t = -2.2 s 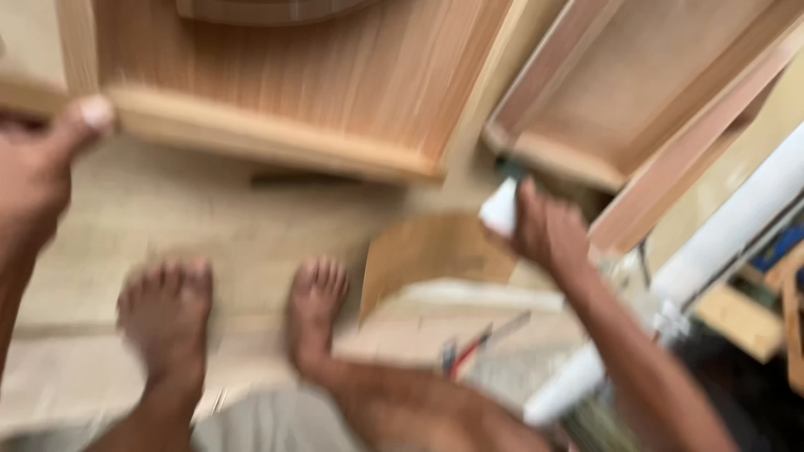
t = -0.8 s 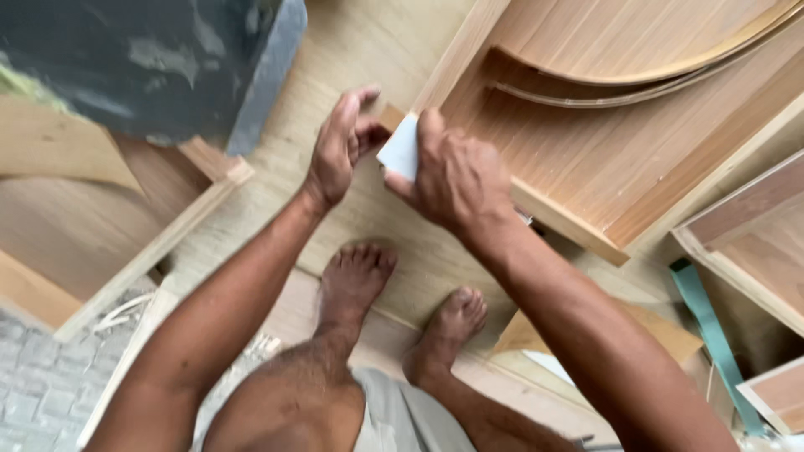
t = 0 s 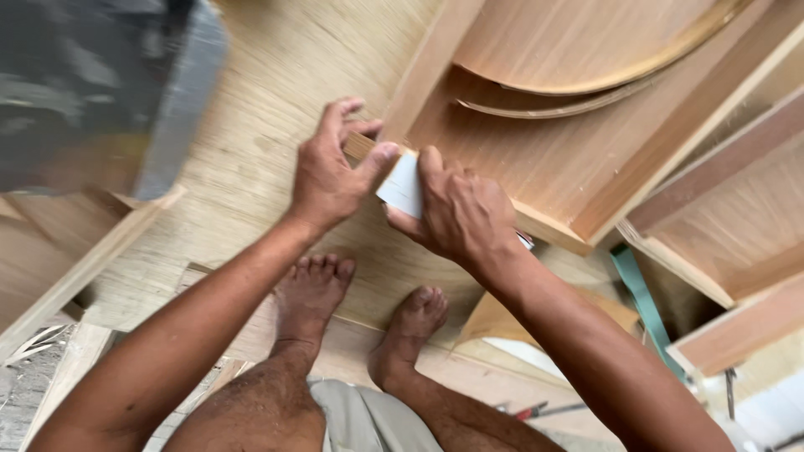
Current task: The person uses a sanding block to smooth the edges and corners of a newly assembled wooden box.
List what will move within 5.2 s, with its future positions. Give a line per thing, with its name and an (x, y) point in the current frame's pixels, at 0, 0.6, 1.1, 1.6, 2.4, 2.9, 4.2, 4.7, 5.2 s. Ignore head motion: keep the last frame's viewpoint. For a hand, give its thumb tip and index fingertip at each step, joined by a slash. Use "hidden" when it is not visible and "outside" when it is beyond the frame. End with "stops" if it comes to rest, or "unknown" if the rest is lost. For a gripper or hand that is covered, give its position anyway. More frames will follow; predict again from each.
white sanding block: (404, 187) (441, 207) (518, 241) (595, 265) (475, 233) (418, 204) (592, 357) (558, 352) (572, 351)
wooden box with veneered edge: (578, 82) (572, 130) (571, 143) (552, 149) (620, 78) (579, 84) (706, 49) outside outside
wood veneer strip: (584, 105) (584, 105) (584, 105) (584, 105) (584, 105) (584, 105) (584, 105) (584, 105) outside
wood veneer strip: (603, 80) (603, 80) (603, 80) (603, 80) (603, 80) (603, 80) (603, 80) (603, 80) outside
left hand: (391, 144)/(359, 102) (394, 141)/(361, 103) (393, 140)/(363, 99) (382, 137)/(351, 99) (339, 119)/(344, 102) (297, 108)/(342, 94) (456, 152)/(462, 142) outside outside
right hand: (384, 210)/(436, 178) (421, 227)/(467, 200) (490, 254)/(534, 226) (559, 279)/(603, 258) (447, 249)/(489, 222) (389, 215)/(439, 189) (565, 334)/(590, 345) (537, 333)/(562, 347) unknown

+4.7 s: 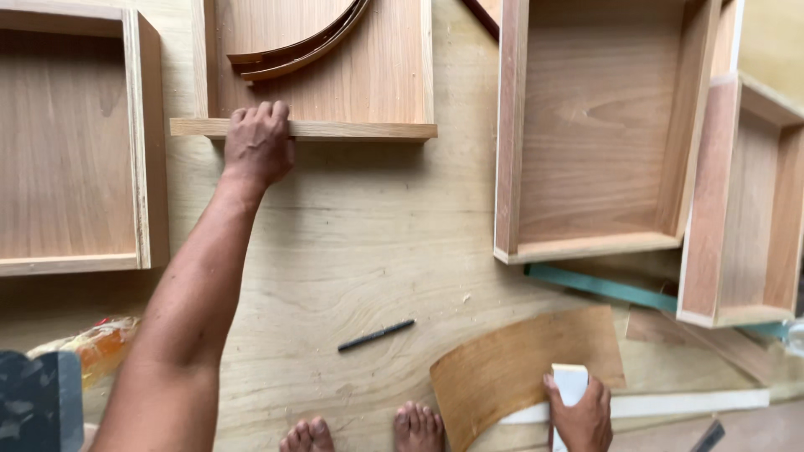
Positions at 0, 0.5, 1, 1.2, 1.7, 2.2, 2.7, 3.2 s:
white sanding block: (569, 389) (557, 381) (542, 371) stops
wooden box with veneered edge: (317, 44) (293, 8) stops
wood veneer strip: (320, 48) (345, 14) outside outside (370, 177) (371, 234) (265, 219) (228, 243)
wood veneer strip: (314, 38) (341, 6) outside outside (377, 123) (402, 180) (474, 218) (348, 62)
left hand: (289, 138)/(286, 120) (287, 48)/(292, 46) (263, 6)/(269, 10) outside/(273, 12) (359, 262)/(359, 238) (354, 271)/(364, 263) (271, 248)/(277, 237) (245, 321)/(236, 287)

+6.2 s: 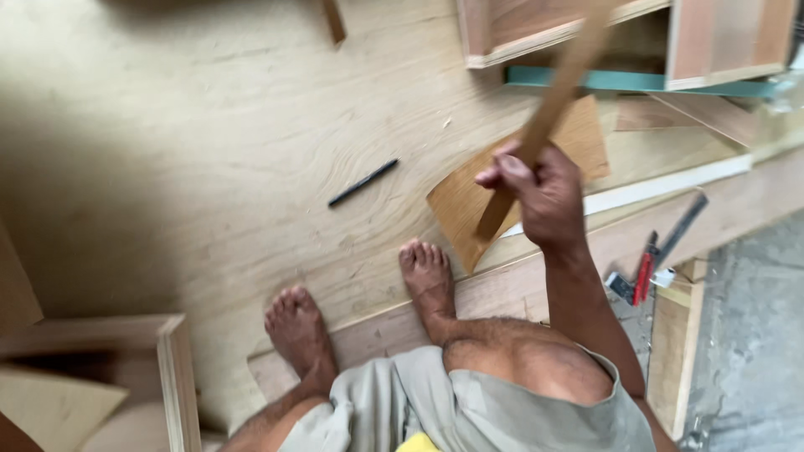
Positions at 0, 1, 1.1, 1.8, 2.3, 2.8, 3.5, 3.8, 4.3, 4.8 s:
shallow plywood box: hidden (300, 214) (279, 183) (300, 238) stops
wood veneer strip: (546, 119) (549, 105) (535, 107) (413, 226) (325, 321) (337, 286) (313, 305) (376, 309) (349, 290) (309, 287)
black pen: (363, 183) (363, 183) (363, 183) (363, 183) (380, 197) (394, 208) (432, 172) (454, 152) stops
left hand: (299, 304)/(288, 299) (321, 370)/(314, 367) (296, 345)/(299, 334) (358, 314)/(361, 286) (311, 337)/(307, 323) (287, 290)/(283, 297) (301, 317)/(282, 307) (332, 339)/(310, 319) (348, 310)/(342, 269) (354, 278)/(353, 258)
right hand: (500, 165)/(497, 160) (531, 154)/(542, 152) (526, 163)/(537, 160) (460, 262)/(452, 241) (433, 209)/(426, 203) (411, 211)/(405, 207) unknown

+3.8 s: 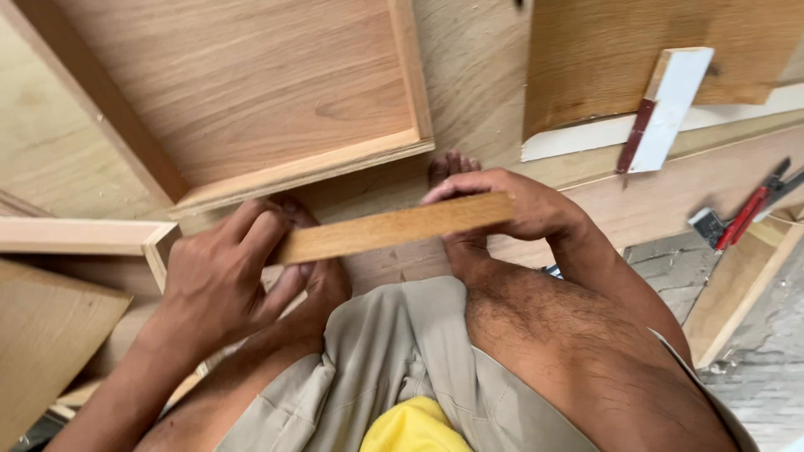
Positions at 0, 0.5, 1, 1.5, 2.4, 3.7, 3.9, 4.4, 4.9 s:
wood veneer strip: (371, 231) (347, 197) (300, 187) (299, 186) (300, 188) (294, 190) (296, 189) (293, 194) (291, 188)
left hand: (312, 266)/(285, 238) (342, 224)/(335, 172) (355, 181)/(354, 156) (353, 177)/(352, 154) (353, 174)/(352, 156) (343, 159)/(343, 154) (344, 158)/(343, 154) (341, 161)/(345, 154) (340, 163)/(341, 152)
right hand: (452, 212)/(426, 199) (444, 158)/(443, 134) (450, 131)/(455, 128) (445, 129)/(451, 128) (442, 128)/(450, 128) (449, 129)/(455, 134) (462, 127)/(459, 127) (443, 132)/(450, 136) (437, 125)/(447, 114)

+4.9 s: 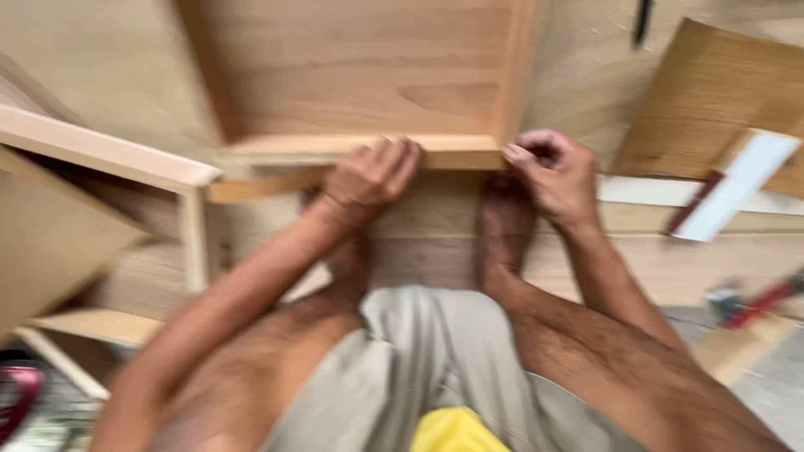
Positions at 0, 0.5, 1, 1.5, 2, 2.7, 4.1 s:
white sanding block: (736, 185) (736, 185) (736, 185) (736, 185) (785, 180) (526, 189) (561, 216)
left hand: (411, 161)/(415, 151) (416, 157)/(420, 146) (416, 171)/(430, 134) (475, 168)/(514, 139) (447, 161)/(493, 145) (418, 161)/(424, 152) (347, 169)/(352, 152)
right hand: (510, 149)/(522, 141) (512, 147)/(527, 137) (524, 144)/(525, 145) (776, 169)/(741, 169) (714, 160)/(798, 148) (521, 224)/(559, 173) (557, 235)/(608, 202)

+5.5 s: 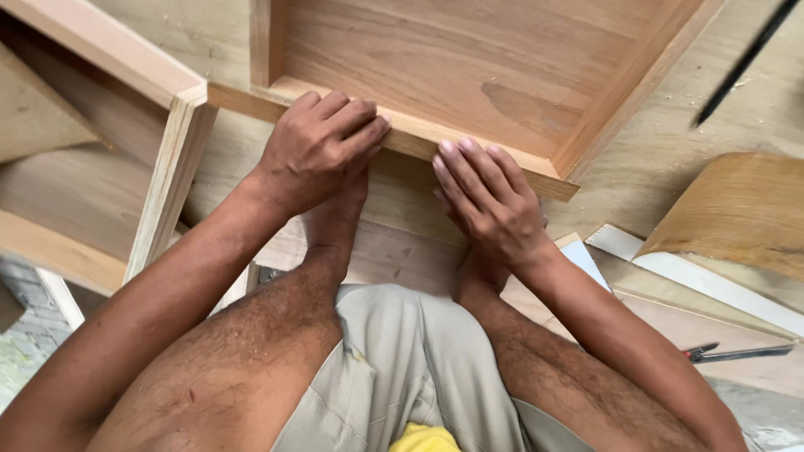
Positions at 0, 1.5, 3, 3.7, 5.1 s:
wood veneer strip: (396, 139) (447, 147) (433, 149) (450, 156) (470, 155)
left hand: (384, 134)/(382, 123) (304, 106)/(300, 106) (301, 109)/(297, 115) (321, 115)/(300, 87) (337, 114)/(316, 74)
right hand: (438, 189)/(433, 163) (361, 137)/(349, 127) (334, 147)/(322, 120) (353, 141)/(359, 115) (341, 128)/(353, 110)

